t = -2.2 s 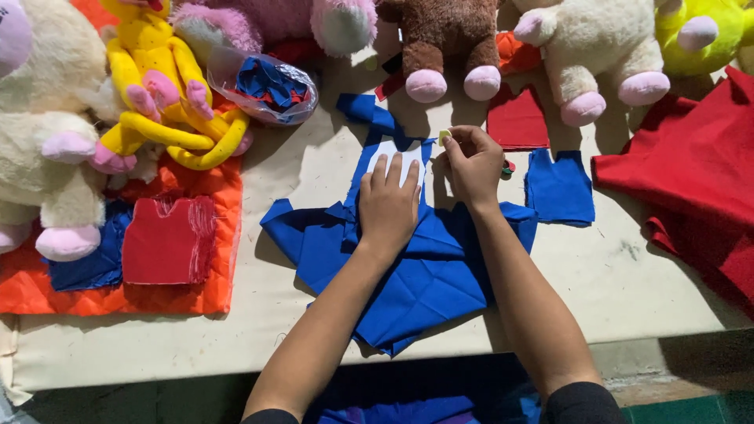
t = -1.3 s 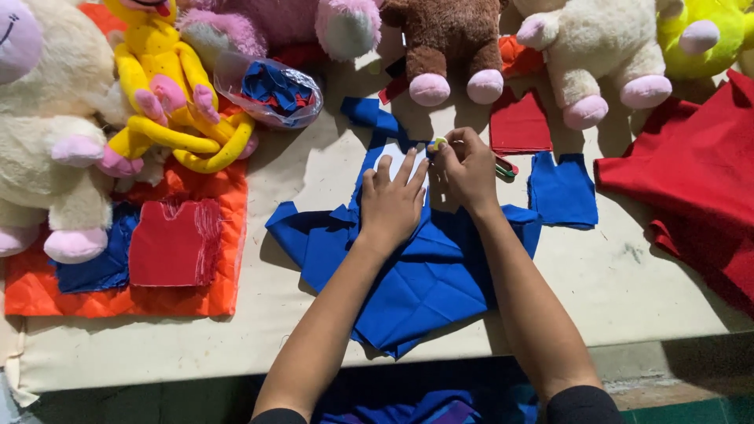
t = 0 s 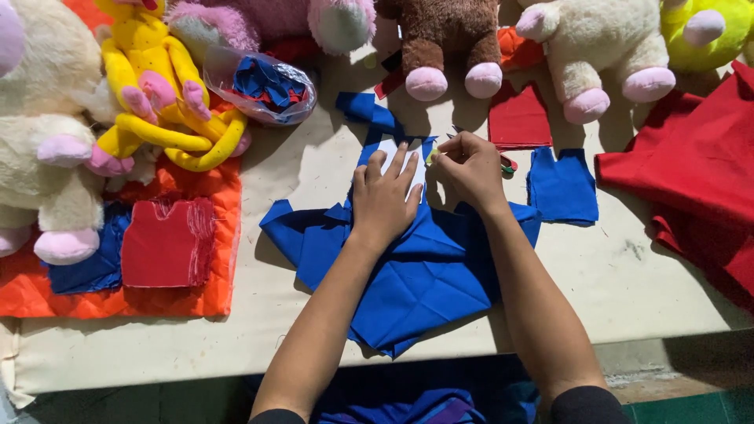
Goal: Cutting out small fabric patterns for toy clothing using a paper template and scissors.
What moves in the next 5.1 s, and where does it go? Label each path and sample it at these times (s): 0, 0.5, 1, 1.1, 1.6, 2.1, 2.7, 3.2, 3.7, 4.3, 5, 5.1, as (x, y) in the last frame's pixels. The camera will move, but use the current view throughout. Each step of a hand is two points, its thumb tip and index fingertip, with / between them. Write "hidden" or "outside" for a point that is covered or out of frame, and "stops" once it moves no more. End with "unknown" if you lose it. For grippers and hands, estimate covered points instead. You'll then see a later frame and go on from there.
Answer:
yellow tailor's chalk: (434, 154) (432, 157) (430, 149) (429, 148) (427, 154) (427, 145) (446, 132) (430, 173) (429, 178) (438, 160) (449, 140) (442, 139)
right hand: (439, 157)/(437, 147) (429, 158)/(433, 150) (429, 152)/(430, 146) (428, 152)/(431, 147) (430, 158)/(432, 151) (429, 151)/(431, 146) (444, 136)/(449, 128) (434, 168)/(437, 160) (430, 173)/(431, 168) (428, 191)/(426, 183) (451, 145)/(450, 133) (444, 138)/(443, 130)

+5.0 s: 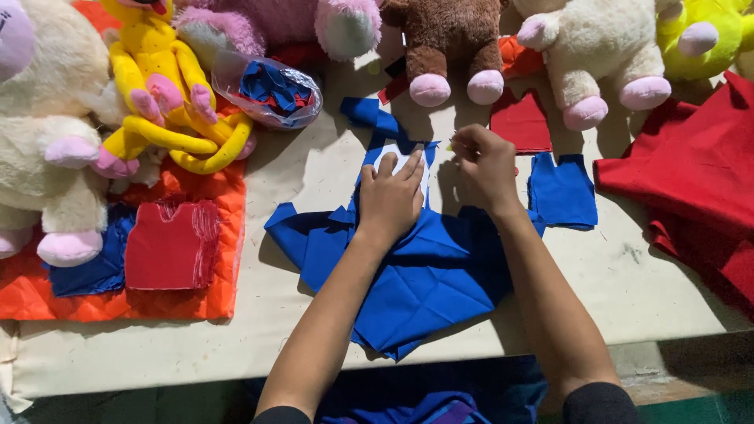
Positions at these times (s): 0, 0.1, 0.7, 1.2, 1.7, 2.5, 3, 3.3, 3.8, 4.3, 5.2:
yellow tailor's chalk: (451, 145) (444, 144) hidden hidden hidden hidden hidden (407, 153) hidden hidden hidden
left hand: (416, 185)/(423, 164) (415, 185)/(423, 161) (414, 191)/(417, 183) (407, 196)/(413, 196) (409, 196)/(412, 195) (405, 201)/(411, 209) (410, 198)/(409, 208) (408, 200)/(402, 208) (415, 202)/(411, 193) (413, 203)/(410, 182) (407, 198)/(401, 207)
right hand: (454, 150)/(453, 138) (446, 143)/(445, 135) (431, 134)/(425, 135) (424, 135)/(418, 135) (425, 132)/(420, 133) (424, 131)/(412, 142) (417, 143)/(410, 152) (412, 149)/(409, 151) (406, 148)/(405, 148) (407, 145)/(402, 145) (402, 129)/(400, 130)

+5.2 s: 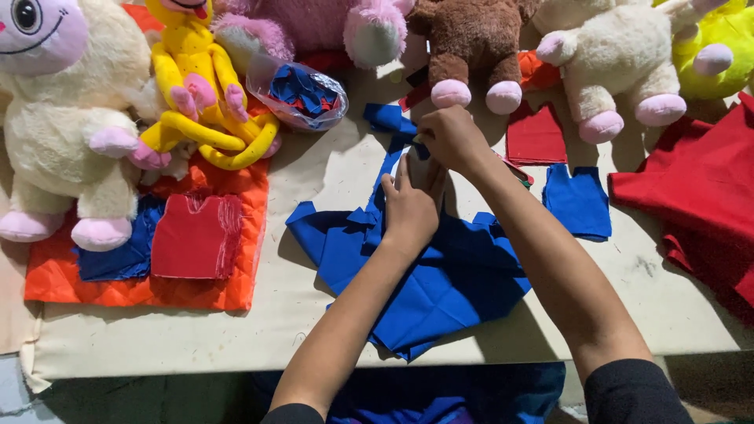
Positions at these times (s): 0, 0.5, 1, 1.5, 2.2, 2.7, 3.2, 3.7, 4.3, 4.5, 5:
left hand: (425, 203)/(418, 211) (426, 203)/(427, 194) (423, 207)/(417, 216) (425, 210)/(419, 216) (435, 204)/(440, 189) (427, 203)/(430, 218) (426, 203)/(446, 163) (439, 200)/(444, 166) (436, 203)/(438, 182) (437, 202)/(443, 172) (438, 203)/(444, 171)
right hand: (422, 136)/(421, 137) (422, 138)/(424, 144) (415, 138)/(418, 142) (410, 138)/(414, 140) (407, 138)/(408, 145) (411, 131)/(417, 141) (408, 126)/(409, 138) (408, 135)/(409, 143) (409, 152)/(404, 160) (410, 139)/(413, 145) (409, 133)/(411, 141)

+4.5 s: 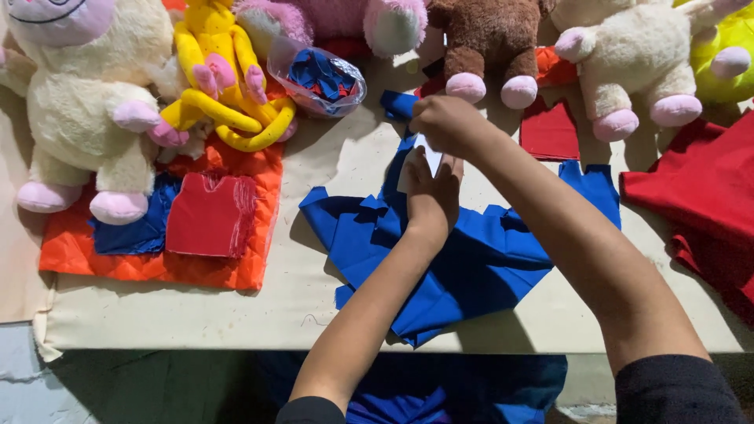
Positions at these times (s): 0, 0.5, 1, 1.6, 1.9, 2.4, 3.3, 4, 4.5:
large blue fabric: (434, 258) (434, 258) (434, 258) (434, 258) (434, 258) (434, 258) (436, 273) (426, 279) (426, 279)
left hand: (448, 191)/(454, 162) (448, 192)/(456, 161) (451, 191)/(440, 188) (447, 190)/(441, 187) (449, 184)/(445, 178) (456, 177)/(455, 165) (410, 178)/(444, 167) (421, 224)/(446, 162) (421, 225)/(446, 162)
right hand: (422, 130)/(425, 135) (422, 123)/(424, 131) (417, 139)/(413, 148) (410, 156)/(403, 162) (401, 157)/(399, 171) (392, 183)/(398, 187) (403, 360)/(394, 359) (458, 200)/(453, 199) (455, 202)/(455, 204)

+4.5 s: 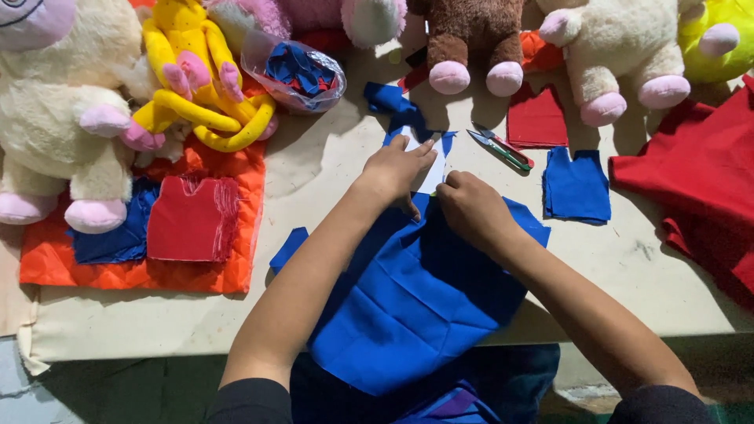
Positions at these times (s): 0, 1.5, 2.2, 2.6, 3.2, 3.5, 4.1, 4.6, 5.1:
yellow tailor's chalk: hidden (477, 144) (437, 183) (429, 192) hidden hidden hidden (467, 139) (439, 151)
white paper template: (426, 166) (426, 166) (426, 166) (426, 166) (426, 166) (426, 166) (433, 158) (400, 155) (331, 162)
left hand: (409, 220)/(433, 154) (432, 183)/(435, 152) (410, 171)/(427, 155) (413, 168)/(424, 156) (406, 185)/(430, 157) (400, 174)/(425, 158) (403, 169)/(424, 152) (408, 164)/(396, 160) (426, 154)/(425, 135)
right hand: (442, 195)/(443, 197) (480, 144)/(478, 143) (444, 186)/(436, 177) (433, 190)/(434, 190) (407, 187)/(412, 195) (396, 187)/(401, 196) (402, 187)/(400, 188) (475, 139)/(475, 133) (443, 153)/(449, 147)

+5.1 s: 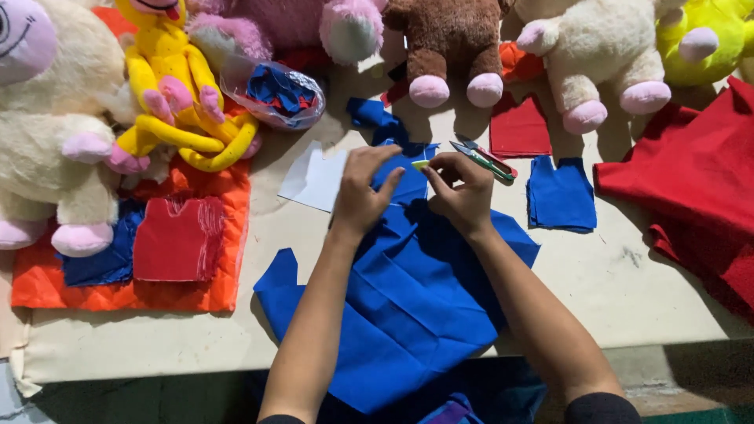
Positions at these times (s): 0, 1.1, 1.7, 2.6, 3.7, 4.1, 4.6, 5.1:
yellow tailor's chalk: (421, 165) (310, 169) stops
red and green thread snips: (487, 161) (468, 157) (467, 155) (433, 163) (430, 166) (432, 158) stops
left hand: (404, 169)/(403, 151) (399, 175)/(385, 153) (408, 157)/(393, 155) (402, 160)/(384, 161) (400, 163)/(413, 147) (404, 157)/(397, 124) (415, 165)/(398, 120) (419, 167)/(412, 136)
right hand: (421, 168)/(426, 162) (472, 164)/(475, 152) (469, 165)/(471, 158) (441, 159)/(426, 174) (438, 158)/(425, 165) (436, 158)/(427, 157) (437, 158)/(424, 166) (433, 161)/(422, 166)

